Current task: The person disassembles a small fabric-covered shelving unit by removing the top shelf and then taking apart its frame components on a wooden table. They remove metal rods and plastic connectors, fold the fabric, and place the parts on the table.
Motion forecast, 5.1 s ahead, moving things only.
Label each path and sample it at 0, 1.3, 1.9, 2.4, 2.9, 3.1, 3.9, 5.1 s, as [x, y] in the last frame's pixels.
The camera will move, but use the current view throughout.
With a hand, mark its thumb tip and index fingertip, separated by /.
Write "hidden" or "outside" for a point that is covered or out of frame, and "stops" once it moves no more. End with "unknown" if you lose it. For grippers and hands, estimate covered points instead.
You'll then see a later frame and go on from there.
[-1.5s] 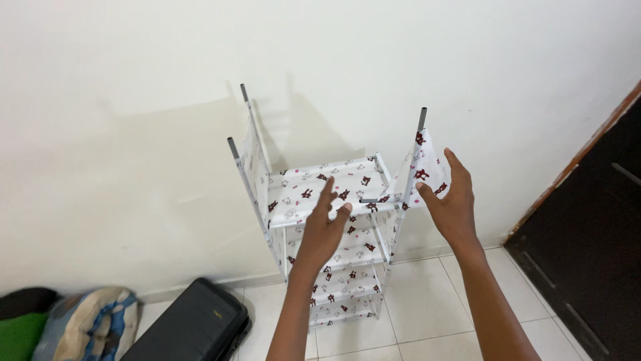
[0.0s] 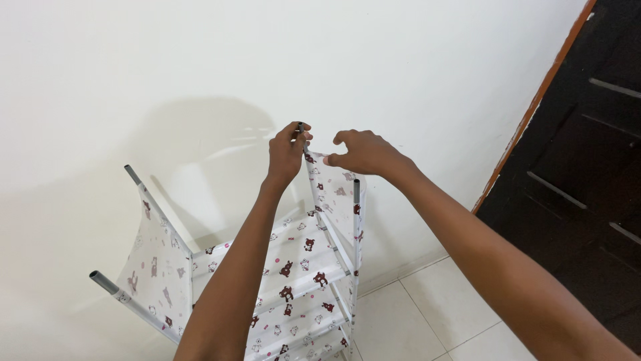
bear-print fabric side panel: [335, 196] [333, 154] [337, 66] [418, 172] [452, 265] [496, 283] outside hidden
gray metal rod: [309, 165] hidden [315, 98] [410, 206] [499, 308] [570, 336] hidden hidden
left hand: [304, 132]/[307, 129] [314, 140]/[319, 140] [334, 39]/[334, 39] [438, 147]/[451, 150] [424, 243]/[449, 251] [413, 258]/[443, 268] outside unknown
right hand: [327, 164]/[339, 144] [335, 93]/[346, 97] [377, 97]/[387, 74] [471, 165]/[451, 161] [492, 278]/[484, 278] [530, 311]/[543, 307] unknown

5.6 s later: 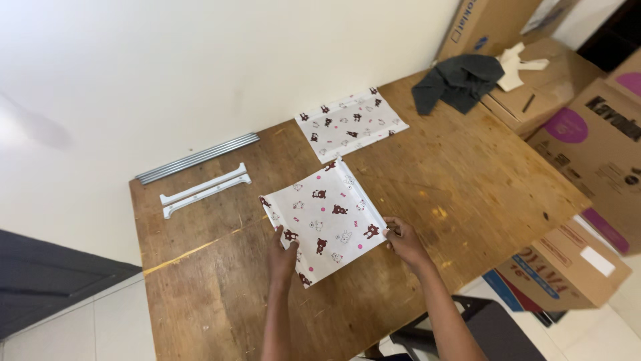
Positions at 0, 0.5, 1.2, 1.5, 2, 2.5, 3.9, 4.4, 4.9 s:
bear-print fabric side panel: [322, 221] [330, 215] [303, 215] [343, 192] [378, 187] [386, 185] [374, 177] stops
gray metal rod: [364, 198] [375, 201] [397, 129] [370, 131] [403, 113] [404, 133] [221, 211] [202, 218] [199, 212]
left hand: [296, 242]/[281, 225] [349, 205]/[351, 180] [287, 185]/[291, 179] [333, 163]/[337, 155] [356, 221]/[347, 200] [374, 223]/[365, 202] [184, 220]/[168, 226] [149, 250]/[144, 244] [157, 242]/[144, 232]
right hand: [384, 231]/[381, 222] [373, 208]/[362, 199] [428, 148]/[427, 146] [377, 178]/[375, 178] [400, 151]/[404, 152] [402, 167]/[411, 161] [273, 193]/[270, 191] [255, 204]/[254, 198] [251, 201]/[252, 190]

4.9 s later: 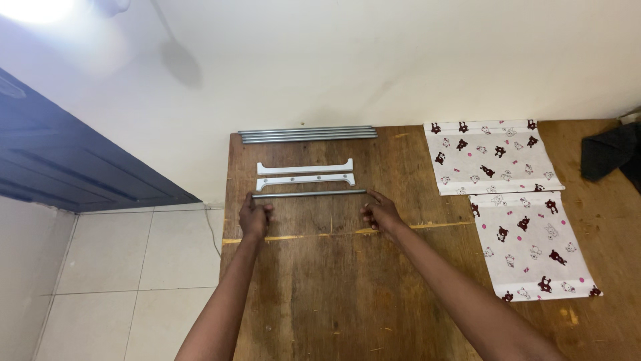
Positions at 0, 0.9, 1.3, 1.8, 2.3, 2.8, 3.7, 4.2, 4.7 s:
left hand: [260, 207]/[250, 191] [267, 198]/[257, 184] [262, 205]/[253, 189] [265, 215]/[252, 201] [291, 204]/[277, 196] [309, 207]/[305, 187] [336, 207]/[326, 185] [343, 207]/[332, 181] [340, 207]/[331, 180]
right hand: [368, 205]/[369, 190] [365, 202]/[375, 182] [369, 203]/[373, 188] [371, 219]/[378, 204] [374, 236]/[368, 228] [380, 224]/[376, 212] [374, 236]/[371, 219] stops

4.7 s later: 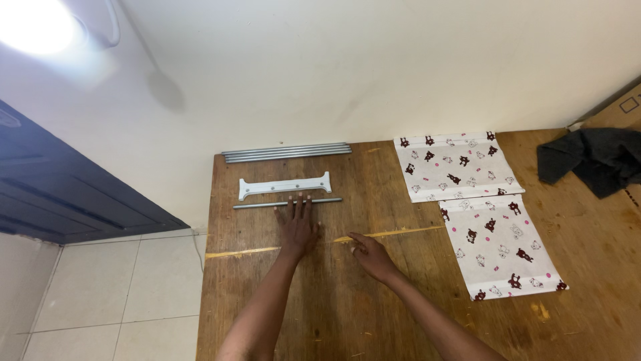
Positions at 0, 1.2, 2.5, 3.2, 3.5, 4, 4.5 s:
gray metal rod: [287, 204] [276, 191] stops
left hand: [318, 223]/[308, 197] [241, 348]/[209, 330] unknown
right hand: [354, 249]/[350, 233] [359, 267]/[347, 228] unknown

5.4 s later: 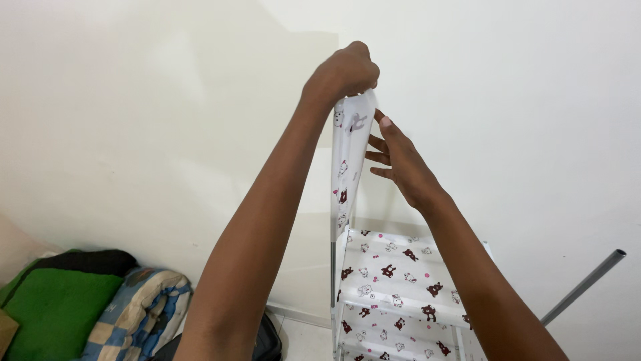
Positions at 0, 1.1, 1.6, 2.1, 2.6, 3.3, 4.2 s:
bear-print fabric side panel: [351, 155] [451, 134] [538, 191] [604, 326] outside hidden hidden
left hand: [366, 79]/[360, 71] [413, 81]/[371, 55] [461, 179]/[465, 186] [539, 249]/[535, 247] outside unknown
right hand: [386, 118]/[376, 113] [491, 110]/[475, 120] [621, 149]/[614, 146] outside outside unknown

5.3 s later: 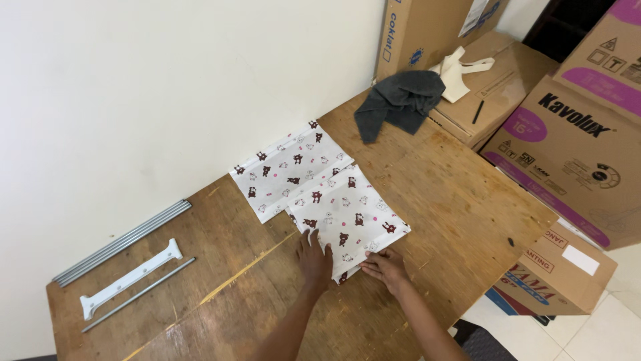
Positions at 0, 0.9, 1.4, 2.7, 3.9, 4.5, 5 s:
bear-print fabric side panel: [348, 221] [348, 225] [349, 226] [299, 275] hidden hidden hidden
left hand: [330, 246]/[318, 230] [338, 282]/[319, 253] [331, 278]/[310, 248] [154, 304]/[99, 298] unknown
right hand: [368, 251]/[369, 255] [360, 261]/[372, 236] [362, 262]/[373, 239] [188, 268]/[202, 219] unknown

